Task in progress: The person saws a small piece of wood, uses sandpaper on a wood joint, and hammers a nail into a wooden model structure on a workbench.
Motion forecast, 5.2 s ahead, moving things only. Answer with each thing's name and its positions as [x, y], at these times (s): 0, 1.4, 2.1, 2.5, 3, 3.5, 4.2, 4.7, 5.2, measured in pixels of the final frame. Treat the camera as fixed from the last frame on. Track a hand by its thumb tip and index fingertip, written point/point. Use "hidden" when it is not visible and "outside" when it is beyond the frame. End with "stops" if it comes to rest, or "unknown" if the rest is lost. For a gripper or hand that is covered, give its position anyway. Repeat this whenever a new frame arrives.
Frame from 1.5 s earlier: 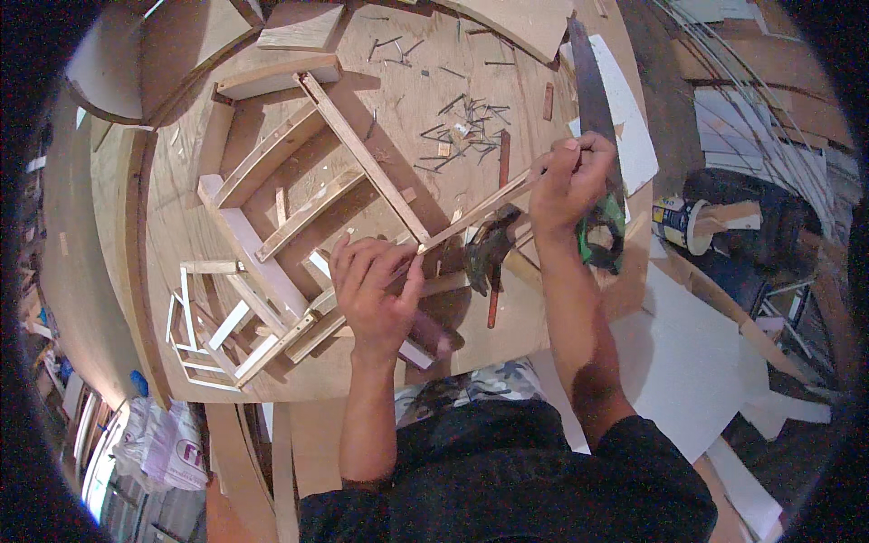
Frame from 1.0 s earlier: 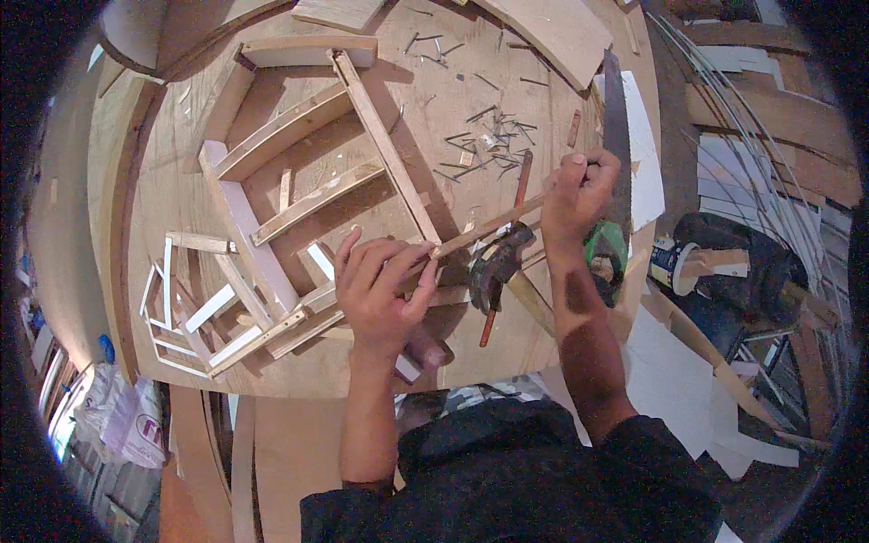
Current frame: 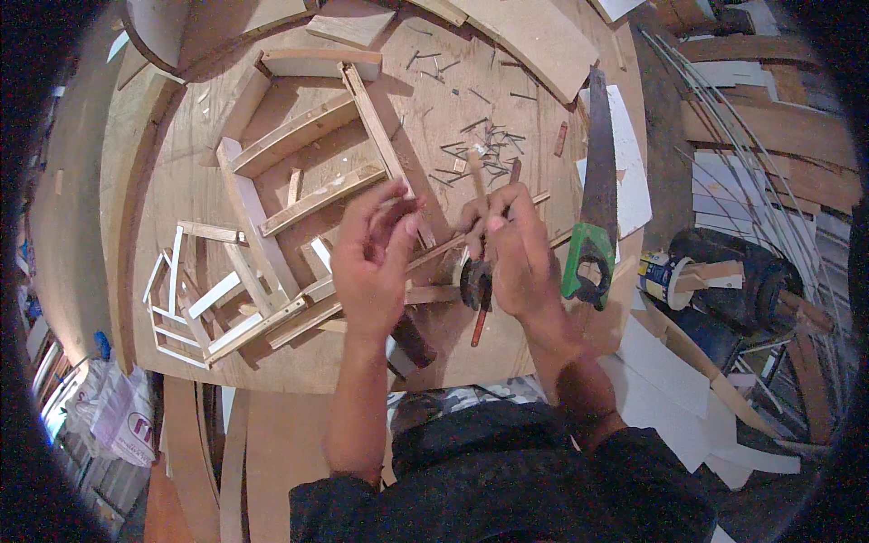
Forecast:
thin wooden strip: [481, 190] [487, 211] [488, 216] [499, 213] [491, 216] [485, 213] stops
left hand: [417, 224]/[407, 191] [424, 251]/[415, 239] [420, 251]/[416, 240] [417, 252]/[414, 239] [415, 256]/[414, 240] [422, 253]/[417, 239] [425, 252]/[419, 239] [429, 253]/[422, 233] [429, 254]/[425, 236]
right hand: [482, 228]/[478, 223] [540, 198]/[527, 184] [501, 243]/[507, 237] [457, 247]/[453, 227] [447, 246]/[444, 231] [447, 250]/[445, 237] [442, 252]/[446, 244] [444, 243]/[445, 236] [464, 258]/[466, 230]

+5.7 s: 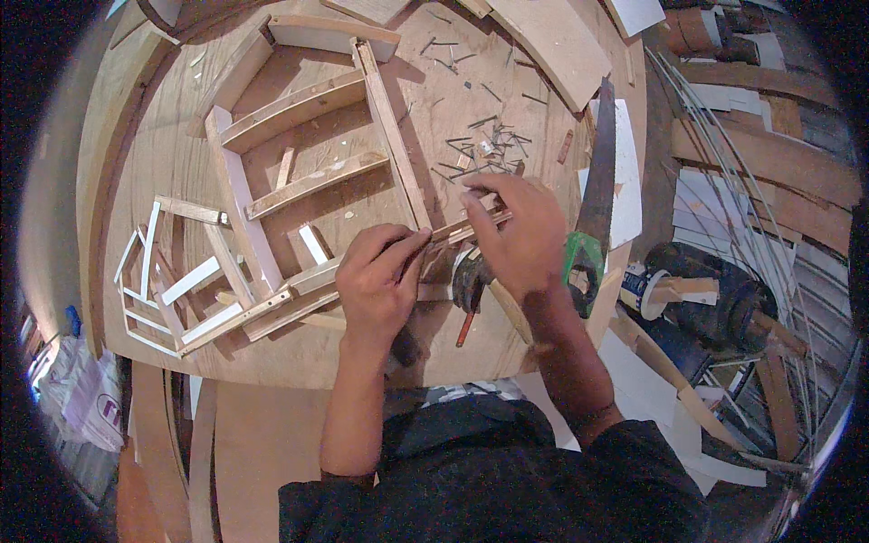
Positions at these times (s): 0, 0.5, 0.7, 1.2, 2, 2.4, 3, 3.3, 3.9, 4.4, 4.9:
thin wooden strip: [472, 223] [460, 230] [462, 230] [456, 232] [471, 230] [464, 231] [487, 218] [493, 218] [490, 211] [490, 218] [493, 219]
small metal nail: hidden hidden hidden hidden hidden hidden [481, 234] [458, 253] [440, 243] stops
right hand: [476, 197]/[483, 179] [448, 201]/[461, 192] [448, 196]/[462, 180] [453, 197]/[463, 189] [461, 194]/[466, 183] [467, 193]/[468, 183] [482, 239]/[491, 231] [466, 263]/[462, 243] [447, 247]/[451, 233] [444, 249]/[450, 241] [444, 252]/[446, 246]

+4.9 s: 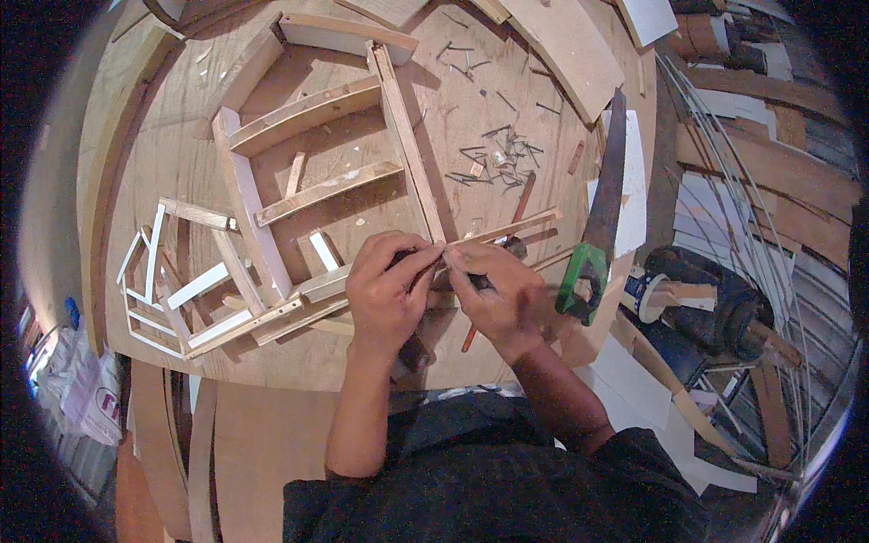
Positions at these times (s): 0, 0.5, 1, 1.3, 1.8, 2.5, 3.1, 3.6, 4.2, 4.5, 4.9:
claw hammer with wooden handle: [485, 278] [485, 278] [485, 278] [485, 278] [517, 313] [487, 305] [508, 302] [500, 304] [499, 308] [502, 311] [477, 302]
right hand: [452, 262]/[454, 256] [452, 265]/[452, 256] [459, 271]/[456, 263] [518, 303]/[535, 266] [497, 338]/[506, 308] [479, 318]/[488, 287] [480, 325]/[490, 295] [488, 315]/[497, 280] [483, 327]/[495, 294] [479, 316]/[493, 286] [476, 313]/[482, 289]

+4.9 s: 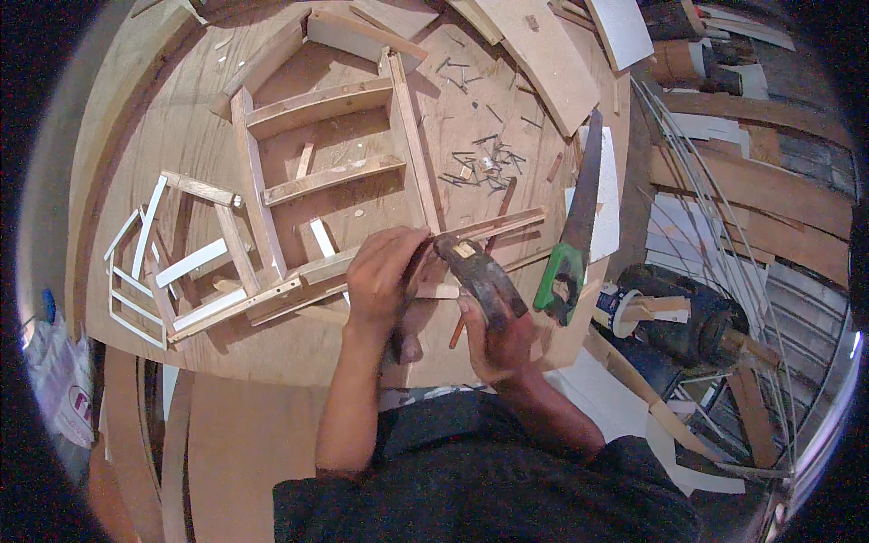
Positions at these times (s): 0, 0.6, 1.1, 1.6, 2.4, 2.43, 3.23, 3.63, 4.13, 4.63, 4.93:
thin wooden strip: [489, 224] [491, 223] [491, 223] [490, 228] [493, 226] [493, 227] [490, 227] [487, 225] [462, 230] [489, 242] [489, 242]
claw hammer with wooden handle: [478, 274] [491, 279] [498, 274] [490, 267] [476, 270] [469, 263] [486, 308] [478, 301] stops
left hand: [428, 249]/[423, 230] [428, 249]/[425, 232] [430, 249]/[426, 230] [423, 252]/[421, 231] [425, 253]/[423, 230] [425, 253]/[423, 230] [425, 247]/[425, 225] [424, 249]/[424, 239] [432, 254]/[424, 231] [486, 186]/[496, 172] [481, 180]/[487, 165]
right hand: [466, 304]/[471, 281] [461, 307]/[471, 275] [466, 308]/[484, 274] [462, 300]/[476, 271] [457, 293]/[471, 269] [456, 295]/[469, 271] [478, 335]/[497, 304] [480, 330]/[497, 308] [495, 320]/[506, 301] [518, 181]/[523, 173] [507, 178]/[513, 170]

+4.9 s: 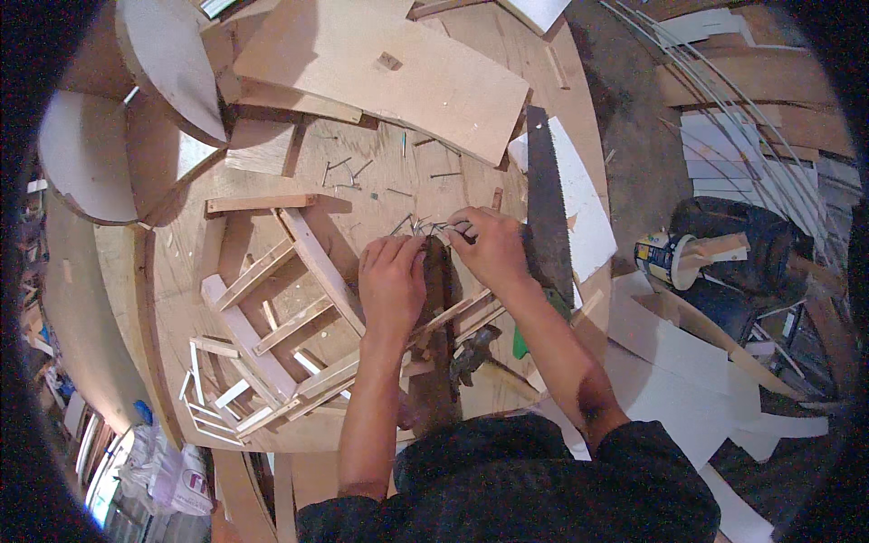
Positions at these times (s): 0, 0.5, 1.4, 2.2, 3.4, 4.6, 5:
claw hammer with wooden handle: [474, 353] [474, 353] [474, 353] [474, 353] [474, 353] [479, 349] [493, 375]
small metal nail: hidden [440, 233] [459, 218] [403, 341] [397, 348] stops
left hand: [417, 258]/[417, 241] [420, 265]/[415, 244] [361, 328]/[358, 314] [388, 358]/[380, 348] [393, 357]/[388, 350] [390, 353]/[384, 347] [391, 350]/[384, 345]
right hand: [451, 234]/[455, 222] [445, 236]/[449, 227] [458, 226]/[460, 213] [406, 348]/[409, 340] [407, 359]/[404, 354] [489, 365]/[499, 331] [469, 393]/[475, 371]

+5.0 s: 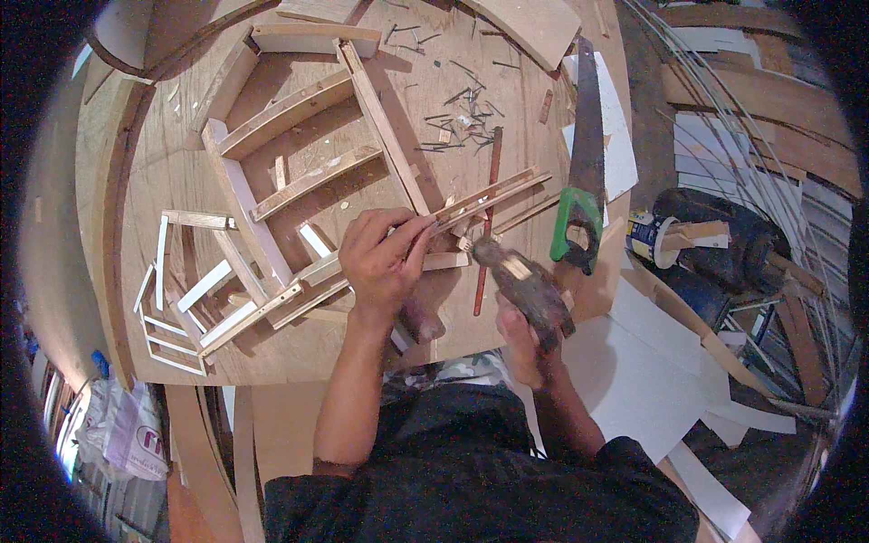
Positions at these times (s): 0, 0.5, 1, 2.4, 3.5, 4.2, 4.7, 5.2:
claw hammer with wooden handle: [523, 285] [495, 257] [507, 257] [504, 246] [528, 257] [502, 261] [492, 248] [507, 248]
right hand: [497, 303]/[502, 281] [470, 276]/[470, 251] [475, 278]/[473, 260] [478, 262]/[482, 243] [488, 275]/[495, 262] [467, 272]/[470, 250] [468, 262]/[470, 243] [463, 271]/[472, 247]

